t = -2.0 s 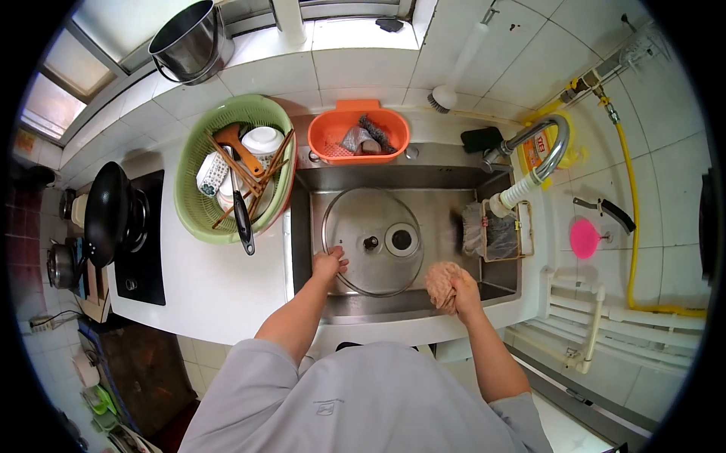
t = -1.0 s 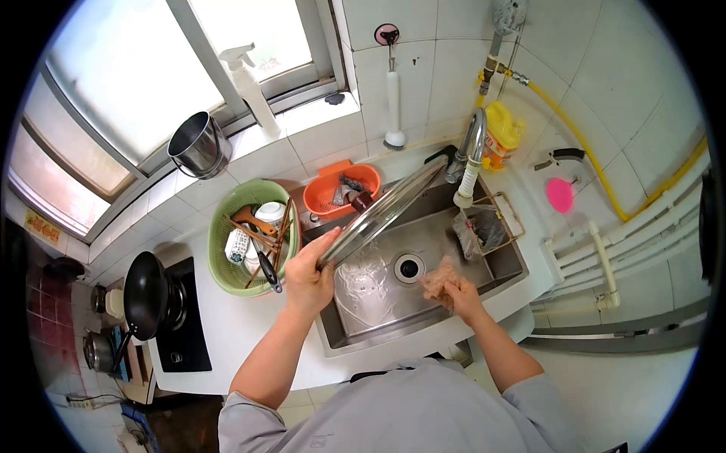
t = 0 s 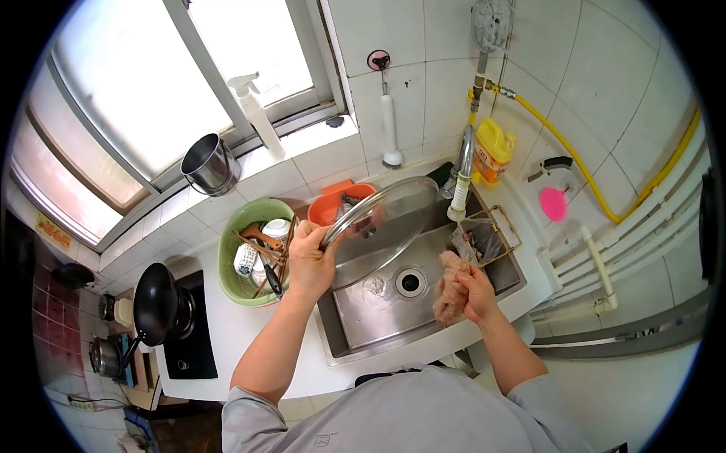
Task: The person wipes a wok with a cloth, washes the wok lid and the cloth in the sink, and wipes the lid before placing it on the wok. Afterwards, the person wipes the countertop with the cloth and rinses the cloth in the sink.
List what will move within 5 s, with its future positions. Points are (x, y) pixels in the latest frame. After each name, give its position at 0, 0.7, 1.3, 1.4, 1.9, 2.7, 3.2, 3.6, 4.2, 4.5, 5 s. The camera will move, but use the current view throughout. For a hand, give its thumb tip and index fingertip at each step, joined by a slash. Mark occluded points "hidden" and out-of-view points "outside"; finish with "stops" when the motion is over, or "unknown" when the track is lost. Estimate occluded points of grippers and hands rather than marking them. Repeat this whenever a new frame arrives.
glass wok lid: (380, 230) (389, 252) (383, 259) (383, 261) (382, 261) (384, 271) (400, 281) (386, 253) (371, 176) (367, 179) (370, 167)
tan dishcloth: (451, 288) (461, 281) (458, 288) (455, 284) (458, 295) (386, 248) (399, 270) (432, 244) (415, 236) (409, 239) (406, 236)
left hand: (339, 236)/(337, 232) (359, 250)/(357, 245) (358, 258)/(356, 251) (359, 259)/(357, 251) (362, 259)/(360, 252) (373, 265)/(373, 259) (375, 269)/(373, 263) (343, 239)/(340, 238) (292, 219)/(301, 220) (327, 244)/(331, 239) (326, 234)/(335, 230)
right hand: (458, 274)/(454, 264) (469, 274)/(463, 265) (471, 267)/(467, 259) (468, 270)/(465, 259) (459, 273)/(465, 273) (397, 262)/(388, 244) (394, 266)/(396, 256) (437, 242)/(435, 232) (423, 228)/(414, 227) (417, 233)/(412, 230) (409, 232)/(409, 235)

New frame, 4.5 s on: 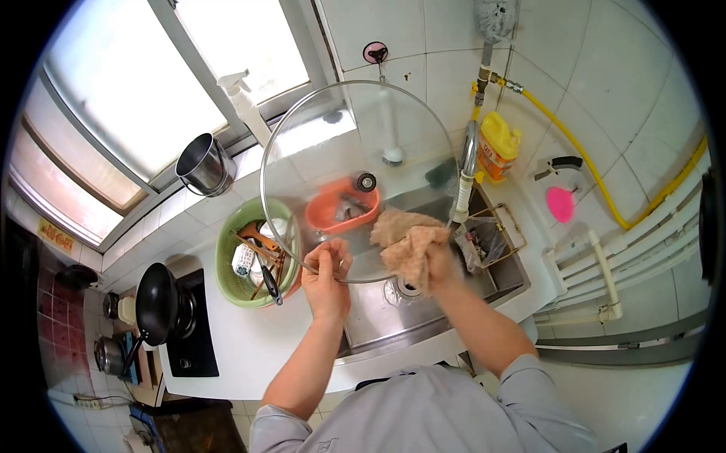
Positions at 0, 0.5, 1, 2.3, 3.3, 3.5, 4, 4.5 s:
glass wok lid: (362, 181) (365, 168) (370, 175) (404, 208) (388, 212) (392, 224) (358, 244) (365, 259)
tan dishcloth: (407, 243) (403, 242) (430, 229) (465, 243) (462, 243) (449, 244) (381, 278) (310, 263)
left hand: (319, 251)/(324, 246) (318, 240)/(328, 235) (328, 248)/(337, 238) (329, 255)/(332, 258) (352, 297)/(350, 241) (367, 305)/(360, 252) (335, 322)/(326, 271) (340, 334)/(333, 285)
right hand: (416, 237)/(410, 235) (406, 237)/(406, 241) (453, 228)/(444, 243) (489, 227)/(468, 213) (469, 231)/(475, 208) (430, 241)/(447, 209) (372, 294)/(359, 255) (300, 280)/(287, 238)

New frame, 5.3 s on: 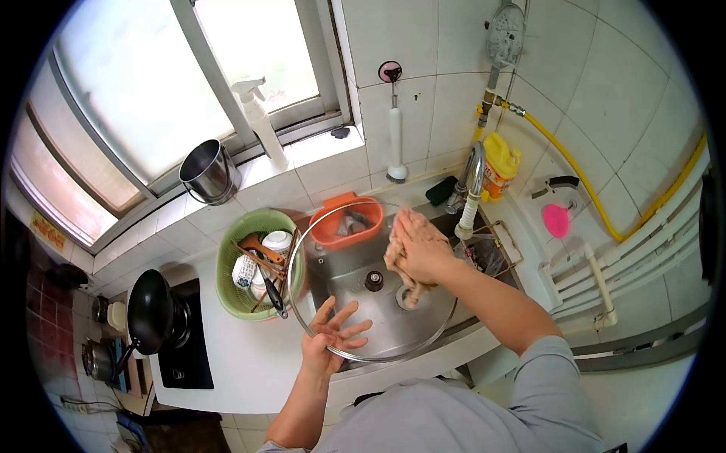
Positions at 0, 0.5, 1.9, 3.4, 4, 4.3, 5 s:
glass wok lid: (373, 280) (378, 278) (396, 206) (421, 224) (420, 223) (443, 213) (439, 195)
tan dishcloth: (406, 255) (349, 314) (445, 269) (499, 268) (494, 266) (501, 277) (485, 287)
left hand: (333, 335)/(333, 296) (343, 337)/(340, 303) (354, 308)/(351, 284) (308, 289)/(314, 263) (305, 293)/(310, 263) (356, 311)/(357, 290) (364, 307)/(364, 283)
right hand: (395, 259)/(401, 221) (345, 334)/(325, 311) (474, 285)/(462, 232) (548, 246)/(503, 215) (543, 246)/(502, 215) (559, 270)/(511, 222) (528, 301)/(489, 250)

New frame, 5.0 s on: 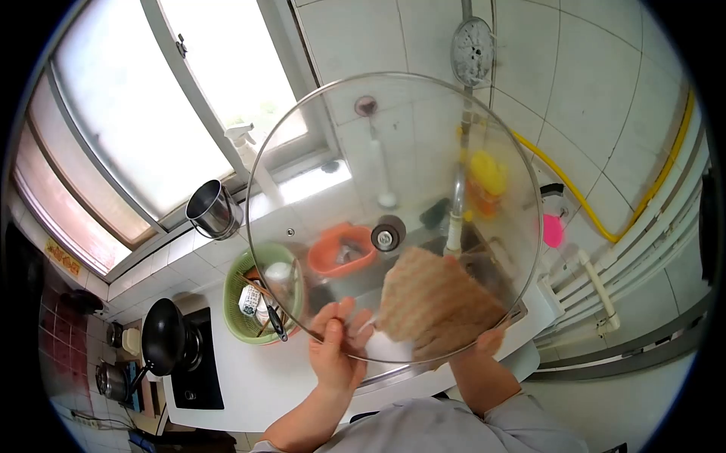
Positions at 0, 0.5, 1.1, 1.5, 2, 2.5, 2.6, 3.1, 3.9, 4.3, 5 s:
glass wok lid: (391, 224) (356, 233) (339, 240) (321, 284) (316, 313) (343, 344) (338, 336) (298, 352) (182, 385) (175, 373) (164, 362)
tan dishcloth: (438, 306) (439, 289) (409, 289) (400, 296) (386, 303) (288, 319) (284, 353) (258, 375) (235, 398) (220, 425) (221, 404)
left hand: (334, 326)/(335, 306) (294, 316)/(298, 301) (292, 312)/(295, 301) (230, 308)/(281, 295) (279, 363)/(277, 321) (303, 379)/(299, 338) (285, 375)/(267, 339) (279, 405)/(271, 368) (181, 429)/(166, 393) (186, 429)/(166, 397) (155, 411)/(160, 410)
right hand: (484, 318)/(442, 271) (468, 284)/(437, 261) (424, 284)/(413, 261) (414, 303)/(400, 293) (397, 340)/(368, 313) (293, 352)/(268, 320) (293, 393)/(262, 365) (276, 402)/(245, 383) (235, 386)/(231, 384) (224, 422)/(219, 421) (225, 407)/(209, 383)

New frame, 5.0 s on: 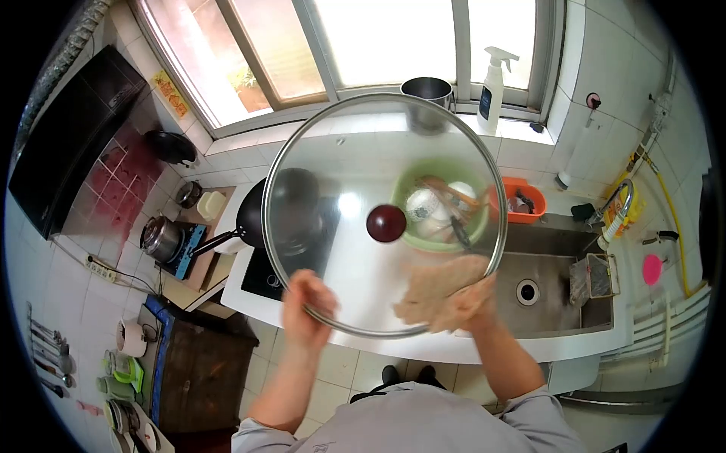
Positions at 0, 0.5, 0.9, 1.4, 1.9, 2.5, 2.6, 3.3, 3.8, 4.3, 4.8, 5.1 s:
glass wok lid: (385, 216) (422, 226) (386, 231) (326, 207) (259, 278) (269, 266) (270, 264) (248, 240) (247, 189) (273, 205) stops
tan dishcloth: (446, 292) (453, 301) (439, 300) (330, 290) (258, 299) (265, 218) (248, 211) (252, 267) (329, 284) (334, 302) (331, 298) (337, 302)
left hand: (300, 285)/(314, 284) (367, 302)/(381, 295) (302, 282)/(293, 273) (225, 263)/(245, 250) (239, 263)/(246, 263) (256, 247)/(259, 253) (258, 245)/(263, 252) (237, 224)/(239, 233) (225, 167)/(224, 172) (268, 185)/(263, 185) (273, 189)/(268, 189) (273, 189)/(267, 189)
right hand: (460, 296)/(431, 264) (472, 305)/(449, 273) (452, 308)/(436, 274) (317, 309)/(336, 283) (266, 316)/(253, 306) (270, 225)/(264, 198) (251, 221)/(246, 195) (251, 280)/(246, 276) (334, 276)/(329, 275) (339, 295)/(335, 292) (336, 291)/(332, 291) (342, 295)/(339, 293)

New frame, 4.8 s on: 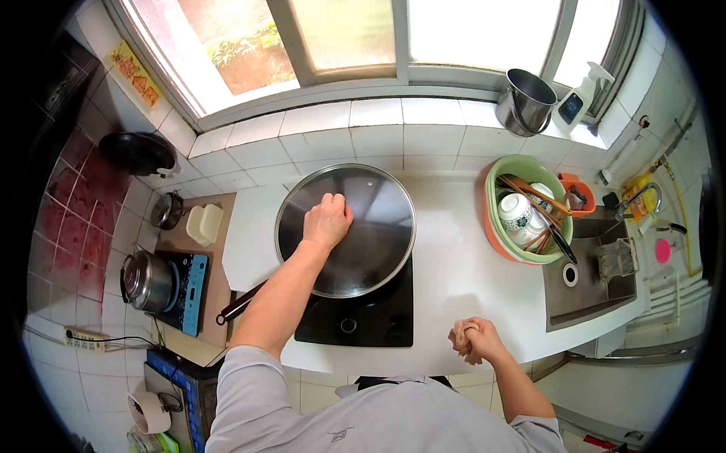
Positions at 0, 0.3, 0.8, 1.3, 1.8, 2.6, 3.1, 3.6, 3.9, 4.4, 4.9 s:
tan dishcloth: (464, 340) (461, 339) (447, 335) (439, 303) (470, 268) (456, 326) (525, 349) (615, 312) (617, 289) (611, 283) (619, 260)
left hand: (346, 208)/(337, 208) (347, 209)/(338, 208) (350, 209)/(338, 206) (364, 309)/(365, 304) (398, 358)/(397, 355) (409, 399)/(405, 396) (441, 403)/(438, 400) (550, 357)/(546, 356) (588, 318)/(584, 310) (608, 271)/(604, 273) (619, 255)/(616, 251)
right hand: (470, 331)/(461, 331) (467, 330)/(459, 328) (454, 326)/(446, 321) (423, 326)/(426, 302) (460, 280)/(465, 261) (441, 344)/(441, 327) (511, 369)/(518, 348) (608, 322)/(614, 308) (620, 289)/(616, 288) (618, 277)/(614, 274) (634, 222)/(633, 220)

